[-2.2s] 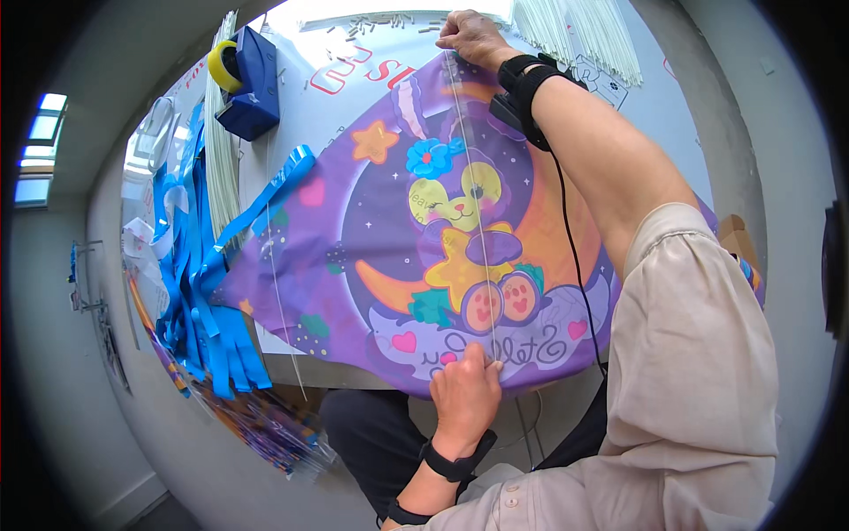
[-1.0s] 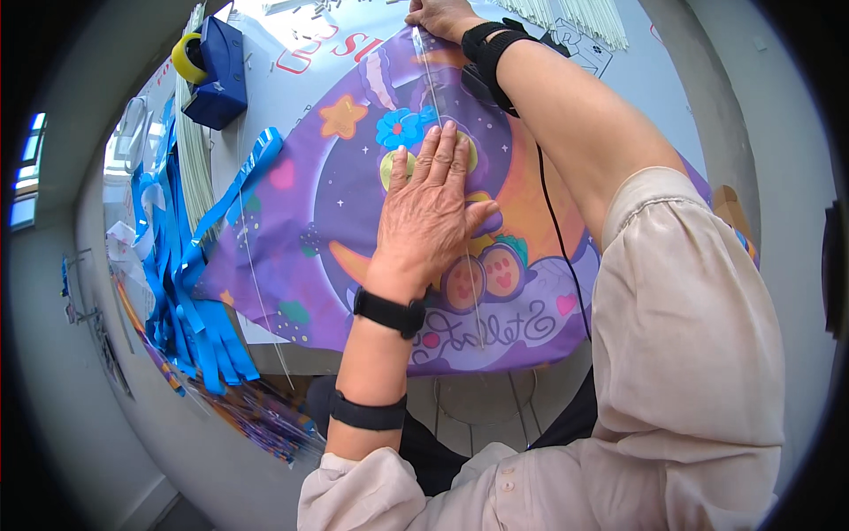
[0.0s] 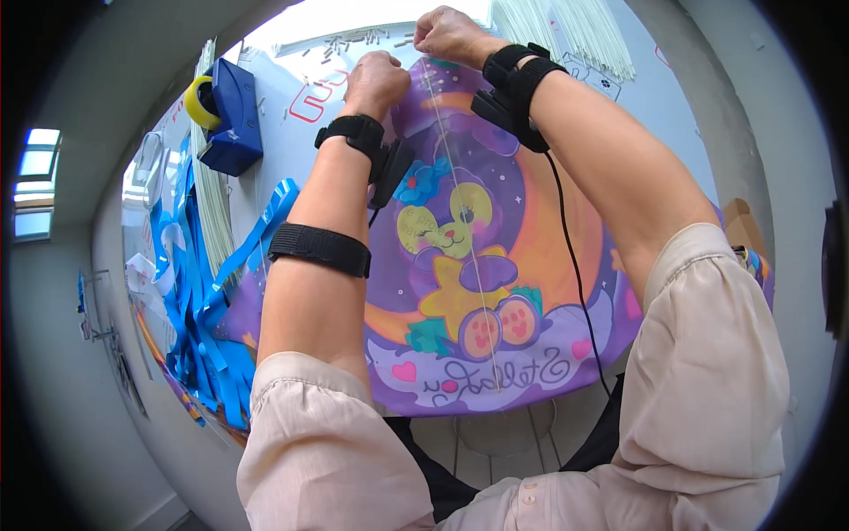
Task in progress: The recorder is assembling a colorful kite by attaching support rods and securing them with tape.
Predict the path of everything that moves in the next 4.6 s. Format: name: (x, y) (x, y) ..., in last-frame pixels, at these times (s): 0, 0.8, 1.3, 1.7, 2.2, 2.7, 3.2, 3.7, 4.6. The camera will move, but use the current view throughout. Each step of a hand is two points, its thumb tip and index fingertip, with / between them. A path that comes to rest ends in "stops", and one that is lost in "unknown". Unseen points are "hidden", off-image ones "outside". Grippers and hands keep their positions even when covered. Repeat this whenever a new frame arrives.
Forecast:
purple cartoon kite: (454, 259) (457, 282) (478, 354) (476, 366) (485, 385) hidden (451, 202) stops
left hand: (400, 68)/(393, 56) (408, 12)/(395, 14) outside outside outside unknown
right hand: (421, 44)/(415, 45) (407, 4)/outside outside outside (348, 10)/outside unknown

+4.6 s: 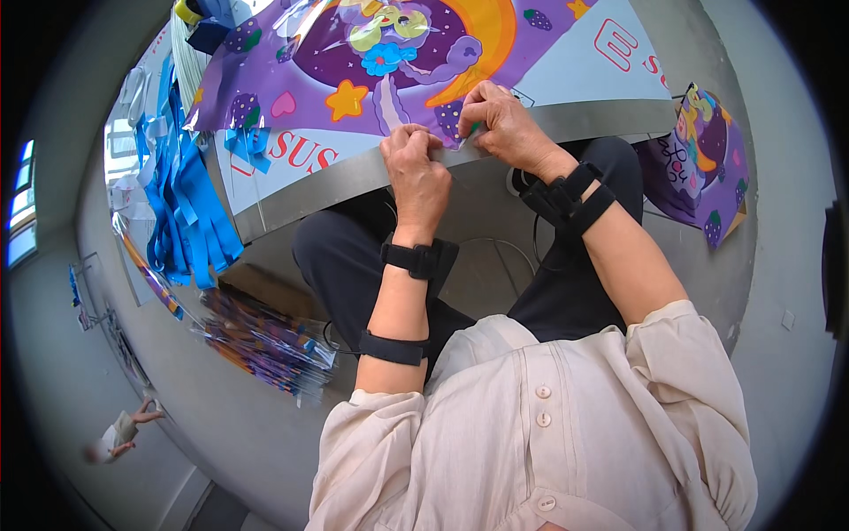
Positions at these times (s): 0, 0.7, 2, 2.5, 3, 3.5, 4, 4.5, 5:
purple cartoon kite: (391, 19) (391, 25) (391, 26) (390, 25) (394, 24) (393, 24) (390, 29) (388, 48) (389, 51)
left hand: (425, 158)/(436, 146) (432, 158)/(440, 143) (455, 147)/(442, 145) (457, 148)/(443, 144) (462, 142)/(457, 136) (456, 143)/(451, 143) (441, 137)/(436, 132) (449, 123)/(428, 118) (446, 121)/(426, 114)
right hand: (482, 138)/(468, 130) (464, 133)/(464, 128) (477, 134)/(477, 123) (474, 133)/(471, 122) (479, 124)/(471, 123) (480, 124)/(471, 120) (466, 130)/(471, 128) (468, 136)/(466, 142) (476, 146)/(468, 143)

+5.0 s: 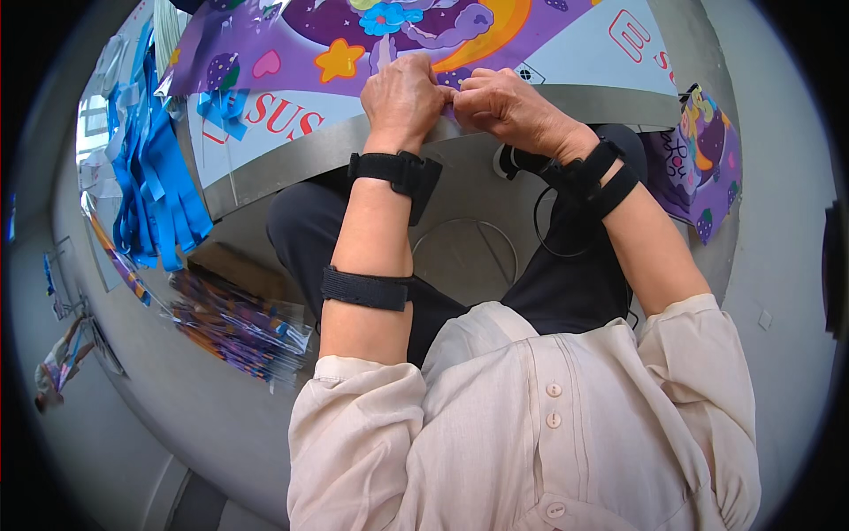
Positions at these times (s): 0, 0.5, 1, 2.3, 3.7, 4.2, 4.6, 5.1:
purple cartoon kite: (391, 11) (391, 13) (394, 5) outside outside outside outside (391, 17)
piece of clear tape: hidden hidden hidden hidden (309, 6) (463, 122) (462, 117) (457, 117)
left hand: (445, 90)/(425, 81) (446, 91)/(425, 84) (452, 113)/(427, 89) (164, 7)/(169, 12) (306, 20)/(307, 21) (456, 115)/(458, 123) (456, 116)/(456, 121) unknown
right hand: (477, 119)/(470, 115) (459, 96)/(463, 97) (461, 99)/(461, 94) (463, 110)/(474, 85) (466, 92)/(470, 84) (454, 75)/(463, 75) (451, 82)/(458, 79) (452, 96)/(460, 80)

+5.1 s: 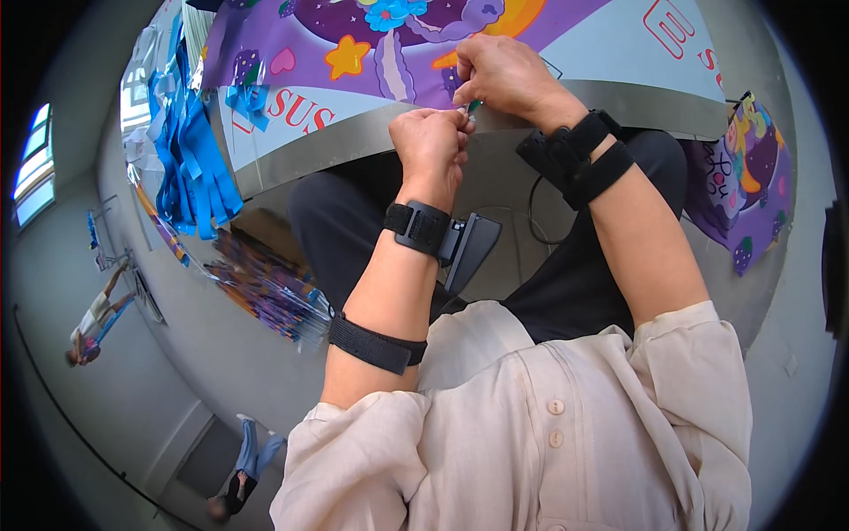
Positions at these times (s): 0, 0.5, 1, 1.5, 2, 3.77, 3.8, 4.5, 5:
purple cartoon kite: (395, 11) (397, 14) (404, 27) (406, 27) (408, 10) hidden hidden outside outside
piece of clear tape: (470, 112) (469, 112) (472, 149) (475, 155) (473, 148) hidden hidden hidden hidden
right hand: (464, 89)/(472, 72) (460, 91)/(472, 71) (466, 127)/(474, 104) (464, 124)/(482, 106) (480, 143)/(490, 156) unknown

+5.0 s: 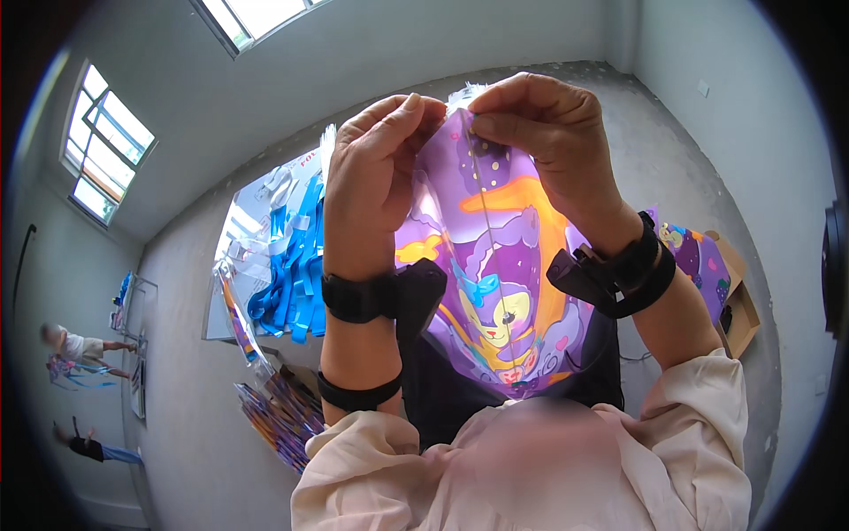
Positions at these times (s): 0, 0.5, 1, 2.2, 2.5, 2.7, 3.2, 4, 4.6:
purple cartoon kite: (501, 299) (502, 294) (502, 286) (514, 291) (497, 301) (497, 300) (494, 305) (484, 328) (488, 327)
piece of clear tape: (458, 102) (454, 120) (452, 124) (465, 111) (445, 141) (450, 150) (438, 141) (434, 184) hidden
left hand: (419, 101)/(429, 95) (426, 108)/(441, 108) (434, 124)/(439, 112) (456, 122)/(451, 102) (432, 149)/(432, 135) (431, 157)/(439, 144) (411, 128)/(430, 139) (420, 180)/(429, 173) (442, 184)/(446, 173)
right hand: (482, 120)/(474, 107) (476, 132)/(468, 121) (468, 126)/(460, 118) (481, 120)/(474, 113) (456, 144)/(448, 137) (459, 144)/(451, 139) (460, 148)/(449, 142) (457, 184)/(443, 185) (463, 177)/(456, 174)

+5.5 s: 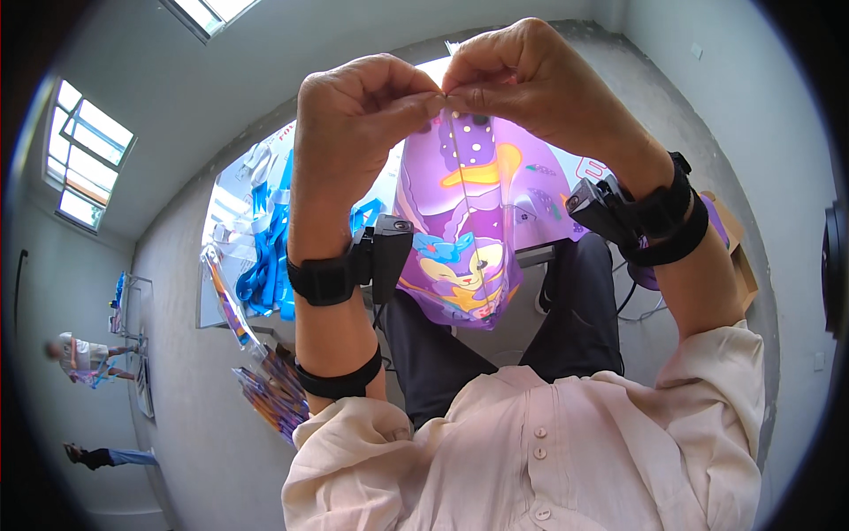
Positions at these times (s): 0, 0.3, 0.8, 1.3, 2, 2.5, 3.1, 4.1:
purple cartoon kite: (467, 252) (466, 251) (478, 249) (481, 239) (474, 226) (430, 206) (423, 231) (421, 210)
left hand: (434, 101)/(434, 88) (431, 102)/(424, 90) (450, 111)/(446, 97) (433, 127)/(420, 127) (444, 154)/(432, 140) (356, 120)/(360, 116) (366, 155)/(356, 155) (469, 225)/(478, 175)
right hand: (448, 105)/(448, 102) (447, 98)/(448, 105) (463, 114)/(457, 111) (455, 134)/(456, 127) (456, 128)/(458, 118) (557, 151)/(550, 144) (574, 149)/(586, 154) (540, 71)/(542, 74)

